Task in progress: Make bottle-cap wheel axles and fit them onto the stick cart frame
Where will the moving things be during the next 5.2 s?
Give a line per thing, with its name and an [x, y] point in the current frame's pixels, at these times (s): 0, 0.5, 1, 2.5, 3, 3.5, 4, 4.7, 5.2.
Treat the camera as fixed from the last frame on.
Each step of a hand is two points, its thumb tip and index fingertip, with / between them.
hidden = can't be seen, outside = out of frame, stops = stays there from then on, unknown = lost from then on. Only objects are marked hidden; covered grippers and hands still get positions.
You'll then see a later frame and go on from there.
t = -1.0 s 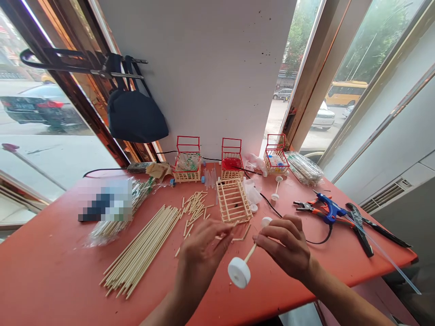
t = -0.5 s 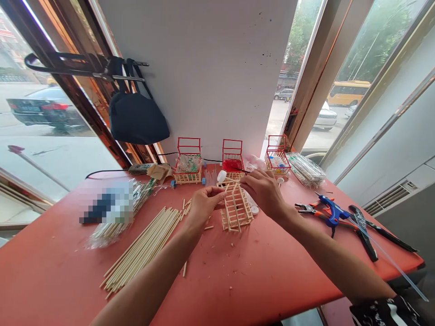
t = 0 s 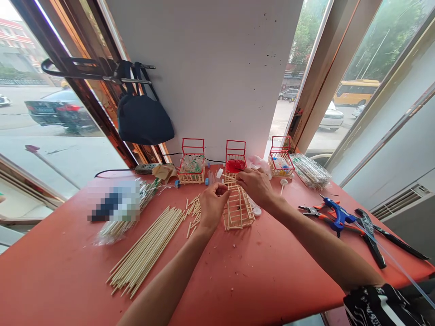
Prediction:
stick axle with white bottle-cap wheels: [234, 177] [234, 179] [237, 172] [231, 177] [233, 177] [238, 175] [244, 171] [239, 170] [233, 177]
left hand: [230, 191]/[229, 191] [228, 190]/[226, 189] [227, 181]/[226, 181] [228, 185]/[230, 185] [226, 186]/[229, 186] [231, 198]/[231, 201] [239, 194]/[232, 201] [238, 195]/[238, 196] [237, 193]/[242, 194]
right hand: [237, 178]/[238, 183] [236, 181]/[238, 185] [240, 173]/[241, 177] [238, 178]/[237, 183] [239, 176]/[238, 181] [243, 173]/[244, 179] [248, 171]/[248, 175] [243, 169]/[244, 173] [238, 173]/[238, 177]

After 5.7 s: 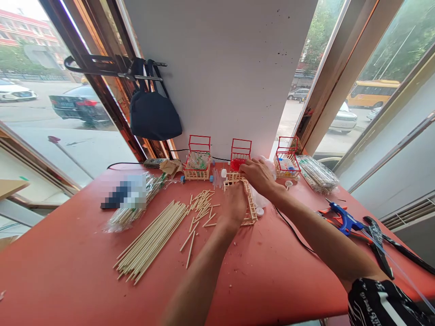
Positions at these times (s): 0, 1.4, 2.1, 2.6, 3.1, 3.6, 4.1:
left hand: [241, 192]/[246, 196] [244, 192]/[248, 193] [223, 195]/[227, 199] [229, 187]/[230, 184] [232, 183]/[234, 186] [231, 182]/[234, 188] [231, 182]/[233, 190]

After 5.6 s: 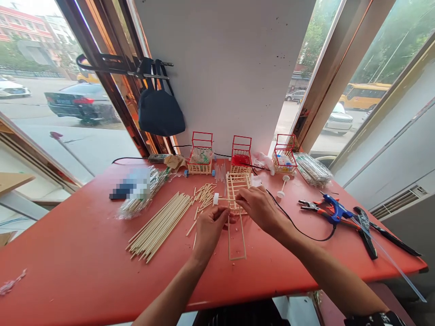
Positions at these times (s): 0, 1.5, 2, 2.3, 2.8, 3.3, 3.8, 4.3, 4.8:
stick axle with white bottle-cap wheels: [234, 199] [237, 205] [241, 203] [257, 209] [246, 227] [248, 218] stops
U-shaped stick handle: [236, 235] [242, 240] [236, 241] [220, 246] [222, 260] [239, 269] [244, 273] [244, 268] [245, 266]
left hand: [231, 207]/[231, 213] [236, 212]/[234, 217] [235, 213]/[233, 218] [218, 219]/[215, 222] [220, 227]/[218, 232] [237, 234]/[234, 241] [241, 238]/[240, 244] [240, 235]/[242, 239] [241, 234]/[243, 237]
right hand: [238, 201]/[240, 205] [240, 205]/[243, 210] [245, 204]/[246, 207] [262, 207]/[263, 212] [250, 224]/[252, 229] [266, 224]/[262, 230] [250, 241]/[250, 247] [249, 238]/[249, 245] [249, 234]/[251, 243]

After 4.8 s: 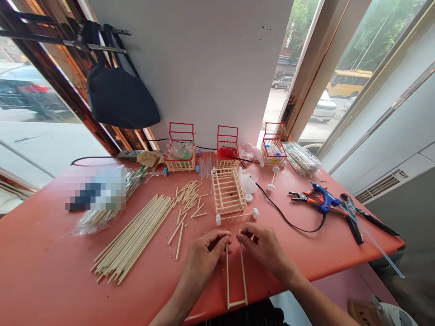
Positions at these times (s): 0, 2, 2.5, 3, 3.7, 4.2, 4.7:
blue hot glue gun: [328, 199] [346, 192] [340, 205] [290, 224] [261, 237] stops
right hand: [238, 234]/[241, 244] [327, 204]/[331, 203] [321, 212]/[320, 212] [283, 233]/[271, 232] [258, 247]/[259, 250] [256, 248]/[256, 250] [254, 247]/[256, 252]

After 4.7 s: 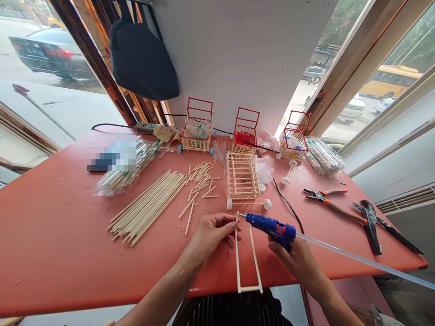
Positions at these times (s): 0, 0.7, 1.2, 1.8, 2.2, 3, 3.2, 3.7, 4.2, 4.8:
blue hot glue gun: [275, 229] [274, 228] [274, 228] [275, 229] [276, 230] [285, 229] [277, 229] [278, 230] [295, 220] [285, 231]
right hand: [266, 238]/[266, 243] [265, 238]/[264, 240] [266, 238]/[262, 235] [266, 238]/[263, 237] [267, 239]/[264, 235] [273, 238]/[276, 247] [271, 239]/[273, 245] [272, 238]/[273, 240] [282, 228]/[283, 233] [278, 238]/[280, 244]

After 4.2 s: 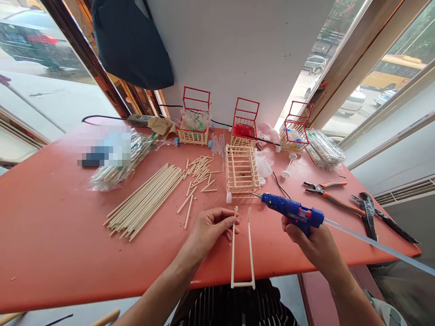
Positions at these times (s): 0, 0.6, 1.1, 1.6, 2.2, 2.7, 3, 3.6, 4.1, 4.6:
blue hot glue gun: [296, 213] [285, 224] [284, 224] [284, 224] [285, 225] [284, 225] [285, 225] [284, 225] [284, 224] [292, 232]
right hand: [282, 221]/[283, 226] [278, 231]/[280, 237] [277, 230]/[280, 236] [276, 230]/[280, 237] [278, 231]/[283, 239] [278, 231]/[284, 240] [278, 233]/[287, 244] [276, 231]/[283, 241] [278, 230]/[282, 236] [285, 241]/[286, 242]

